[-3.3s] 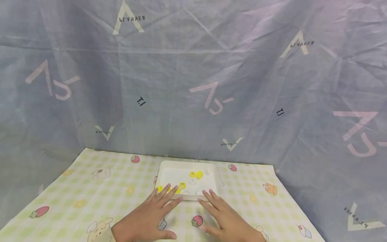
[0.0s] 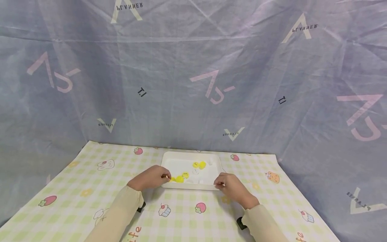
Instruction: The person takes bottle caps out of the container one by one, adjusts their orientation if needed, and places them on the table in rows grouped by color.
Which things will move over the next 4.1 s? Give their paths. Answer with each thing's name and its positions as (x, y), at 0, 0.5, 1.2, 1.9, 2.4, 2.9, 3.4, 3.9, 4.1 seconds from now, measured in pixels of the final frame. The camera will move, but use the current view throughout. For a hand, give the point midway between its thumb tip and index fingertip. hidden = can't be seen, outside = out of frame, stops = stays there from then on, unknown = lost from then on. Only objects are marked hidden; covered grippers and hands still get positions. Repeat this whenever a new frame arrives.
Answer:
yellow bottle cap: hidden (167, 177) (168, 176) (166, 174) (152, 183) (143, 193) (142, 199) stops
left hand: (171, 180) (170, 180) (168, 180) (170, 178) (153, 186) (143, 196) (140, 201) stops

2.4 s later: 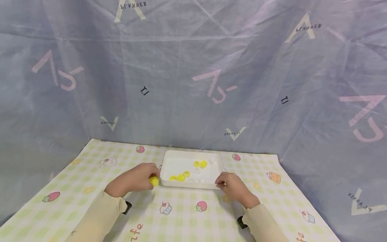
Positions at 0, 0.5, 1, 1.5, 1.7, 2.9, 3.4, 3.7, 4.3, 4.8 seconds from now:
yellow bottle cap: (154, 181) (145, 191) (144, 196) (144, 197) (144, 197) hidden hidden hidden hidden (142, 198)
yellow bottle cap: (181, 178) (181, 178) (181, 178) (181, 178) (181, 178) (181, 178) (181, 175) (181, 173) (181, 170) (162, 178)
left hand: (155, 184) (144, 194) (142, 199) (142, 200) (142, 200) (182, 173) (185, 179) (183, 178) (182, 172) (166, 180)

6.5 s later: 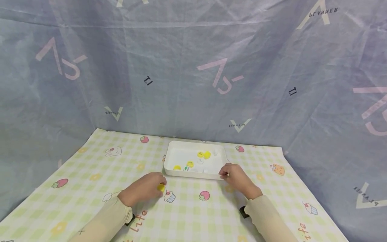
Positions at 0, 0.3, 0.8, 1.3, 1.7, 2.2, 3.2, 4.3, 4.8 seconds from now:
yellow bottle cap: (177, 167) (177, 167) (177, 167) (177, 167) (178, 167) (178, 166) (172, 160) (134, 185) (133, 186)
left hand: (164, 191) (165, 182) (170, 163) (179, 165) (179, 168) (179, 166) (174, 163) (135, 187) (134, 188)

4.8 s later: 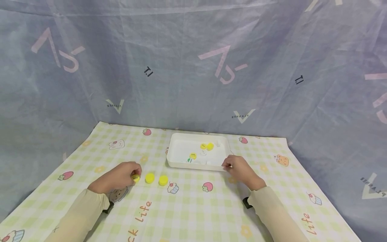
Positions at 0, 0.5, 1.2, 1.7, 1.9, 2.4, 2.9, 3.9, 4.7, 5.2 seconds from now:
yellow bottle cap: (193, 156) (193, 156) (193, 156) (193, 156) (193, 156) (193, 156) hidden hidden (139, 166) (126, 179)
left hand: (137, 181) (136, 181) (139, 181) (169, 151) (186, 146) (198, 151) (200, 155) (193, 150) (140, 168) (127, 181)

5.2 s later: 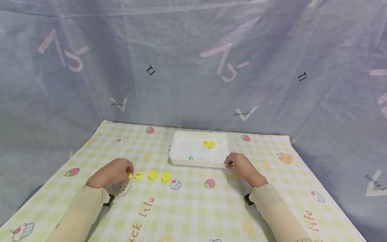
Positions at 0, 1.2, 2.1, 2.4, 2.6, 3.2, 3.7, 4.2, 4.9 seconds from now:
yellow bottle cap: (210, 145) (210, 145) (210, 145) (210, 145) (210, 145) hidden hidden hidden (191, 136)
left hand: (130, 178) (131, 178) (165, 146) (192, 136) (207, 134) (215, 143) (214, 151) (214, 152) (191, 140)

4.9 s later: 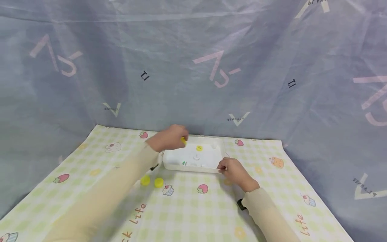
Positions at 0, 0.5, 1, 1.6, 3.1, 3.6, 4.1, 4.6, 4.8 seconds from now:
yellow bottle cap: (184, 141) (126, 154) (108, 176) (110, 180) stops
left hand: (185, 144) (127, 157) (108, 177) (110, 182) (135, 152) (192, 132) (206, 139) (205, 148) (205, 151)

